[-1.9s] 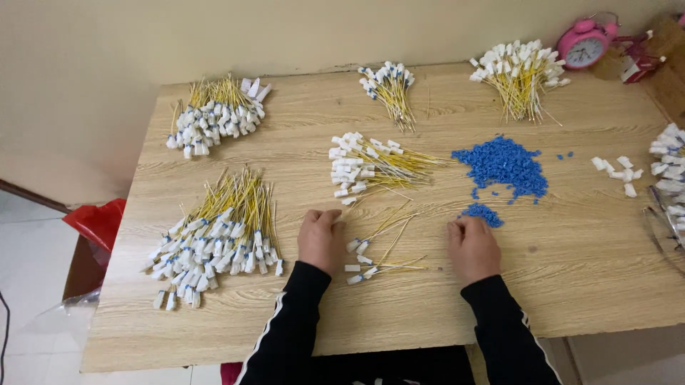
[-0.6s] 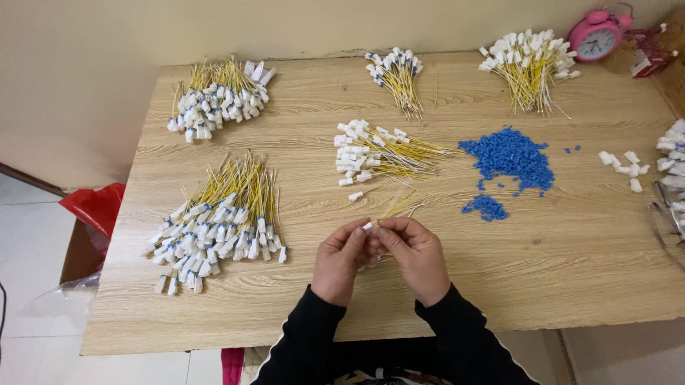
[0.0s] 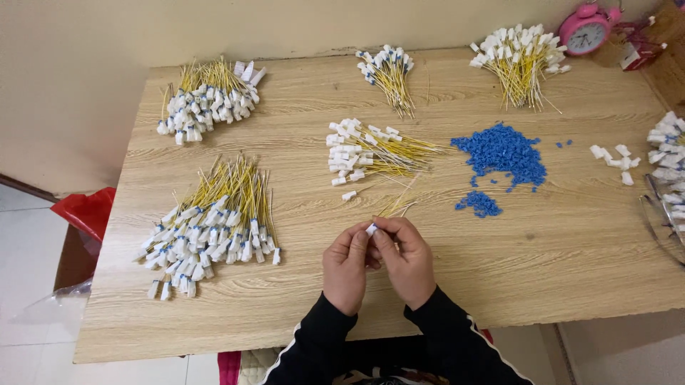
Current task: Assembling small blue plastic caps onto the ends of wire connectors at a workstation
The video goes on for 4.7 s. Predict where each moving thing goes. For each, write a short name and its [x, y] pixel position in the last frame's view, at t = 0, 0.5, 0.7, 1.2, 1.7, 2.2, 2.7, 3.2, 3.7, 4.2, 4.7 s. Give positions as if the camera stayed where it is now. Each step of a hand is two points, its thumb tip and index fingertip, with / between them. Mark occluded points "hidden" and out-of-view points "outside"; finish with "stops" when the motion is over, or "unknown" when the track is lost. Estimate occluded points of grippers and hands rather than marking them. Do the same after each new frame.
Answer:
yellow wire with white connector: [369, 188] [369, 188] [369, 188] [369, 188] [371, 187] [366, 196] [388, 212] stops
left hand: [362, 233]/[372, 224] [367, 225]/[376, 219] [362, 222]/[368, 217] [350, 214]/[347, 202] [353, 201]/[348, 191] [347, 212]/[347, 206] [370, 231]/[372, 223] stops
right hand: [379, 232]/[376, 223] [380, 241]/[380, 215] [420, 217]/[421, 207] [456, 214]/[453, 209] [441, 216]/[448, 211] [435, 216]/[437, 215] [379, 230]/[381, 222] [382, 225]/[381, 218] [386, 228]/[382, 218] [386, 225]/[386, 218] [386, 232]/[383, 221]

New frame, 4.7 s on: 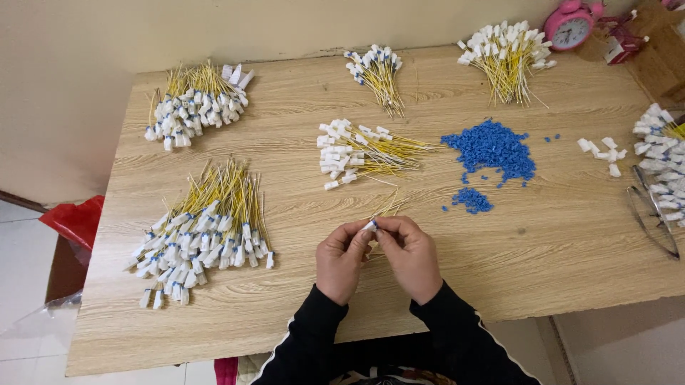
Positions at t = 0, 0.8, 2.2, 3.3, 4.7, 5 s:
yellow wire with white connector: hidden hidden [357, 189] [357, 189] [363, 205] [368, 207]
left hand: [368, 231]/[368, 222] [348, 222]/[349, 216] [360, 219]/[361, 210] [374, 229]/[377, 216] [351, 222]/[350, 218] [358, 225]/[360, 219]
right hand: [378, 232]/[375, 220] [446, 215]/[450, 206] [371, 215]/[369, 211] [385, 229]/[374, 216] [370, 229]/[373, 217] [362, 219]/[362, 211]

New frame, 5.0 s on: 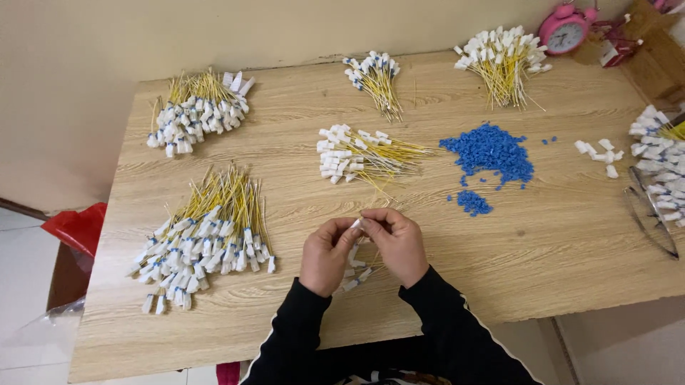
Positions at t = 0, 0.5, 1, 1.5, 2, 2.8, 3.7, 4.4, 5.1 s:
yellow wire with white connector: hidden hidden hidden hidden hidden [367, 174] [370, 213] [389, 210] [389, 210]
small blue plastic cap: hidden hidden hidden hidden hidden hidden [394, 222] [377, 226] [377, 225]
left hand: [359, 228]/[360, 222] [362, 226]/[366, 220] [356, 222]/[360, 217] [339, 218]/[347, 214] [349, 212]/[346, 204] [358, 177]/[361, 168] [345, 221]/[353, 212] [368, 235]/[365, 220] [377, 236]/[374, 221]
right hand: [363, 222]/[363, 214] [371, 228]/[364, 214] [376, 229]/[369, 210] [376, 221]/[362, 207] [393, 241]/[376, 225] [442, 199]/[449, 202] [399, 223]/[391, 215] [384, 231]/[378, 219] [381, 233]/[373, 214]

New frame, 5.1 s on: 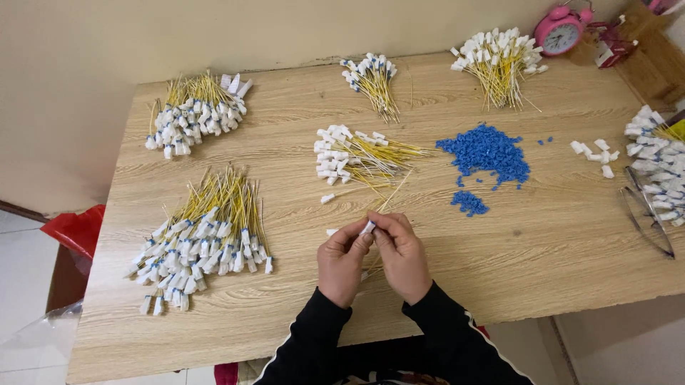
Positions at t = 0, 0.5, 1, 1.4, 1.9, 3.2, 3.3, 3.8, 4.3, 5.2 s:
yellow wire with white connector: [348, 192] [348, 192] [348, 192] [355, 192] [344, 203] [375, 212] [378, 213] [383, 210] [366, 214] hidden
left hand: [372, 233]/[368, 218] [368, 229]/[367, 217] [338, 219]/[333, 200] [332, 205]/[330, 195] [324, 212]/[325, 202] [363, 233]/[355, 225] [364, 232]/[357, 224] [365, 225]/[362, 216] [344, 218]/[345, 209] [328, 189]/[329, 174]
right hand: [376, 230]/[368, 212] [378, 235]/[375, 210] [465, 202]/[464, 190] [457, 216]/[453, 209] [441, 211]/[445, 209] [368, 227]/[366, 217] [370, 230]/[366, 217] [377, 237]/[372, 216] [455, 213]/[457, 198] [447, 201]/[453, 200]

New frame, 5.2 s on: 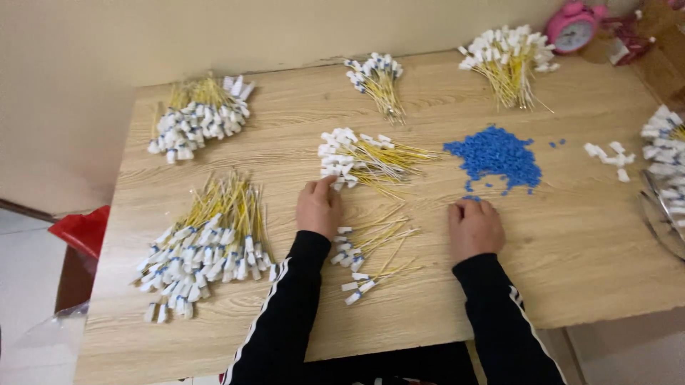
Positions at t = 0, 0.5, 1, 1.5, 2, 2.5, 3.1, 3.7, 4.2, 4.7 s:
yellow wire with white connector: hidden [357, 181] [358, 183] [306, 182] [386, 208] [389, 214] [367, 211] hidden hidden hidden
left hand: [333, 194]/[333, 179] [339, 191]/[336, 184] [341, 193]/[339, 184] [290, 187]/[287, 179] [376, 236]/[372, 220] [378, 233]/[373, 218] [344, 216]/[344, 205] [349, 219]/[349, 214] [342, 209]/[339, 200] [341, 190]/[339, 180]
right hand: [455, 206]/[461, 205] [411, 222]/[412, 213] [391, 226]/[388, 220] [390, 222]/[388, 215] [383, 221]/[380, 212] [382, 234]/[375, 217] [463, 222]/[462, 210] [463, 224]/[462, 216] [441, 216]/[449, 214] [430, 217]/[433, 215]

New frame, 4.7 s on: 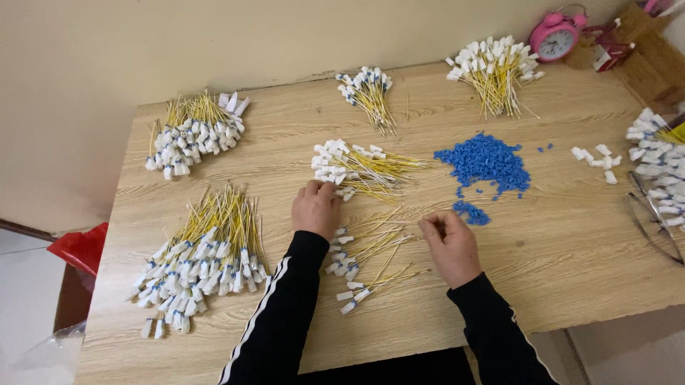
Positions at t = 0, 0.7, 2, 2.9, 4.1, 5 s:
yellow wire with white connector: [355, 190] [363, 224] [385, 221] [365, 219] hidden hidden
yellow wire with white connector: hidden hidden hidden [344, 188] [365, 222] [376, 218]
left hand: [337, 199]/[334, 189] [340, 223]/[345, 220] [362, 230]/[367, 224] [328, 197]/[322, 182] [359, 244]/[354, 229] [368, 236]/[366, 225]
right hand: [424, 223]/[427, 221] [379, 235]/[375, 227] [372, 249]/[369, 223] [436, 214]/[443, 213] [359, 235]/[357, 228] [377, 246]/[369, 225]

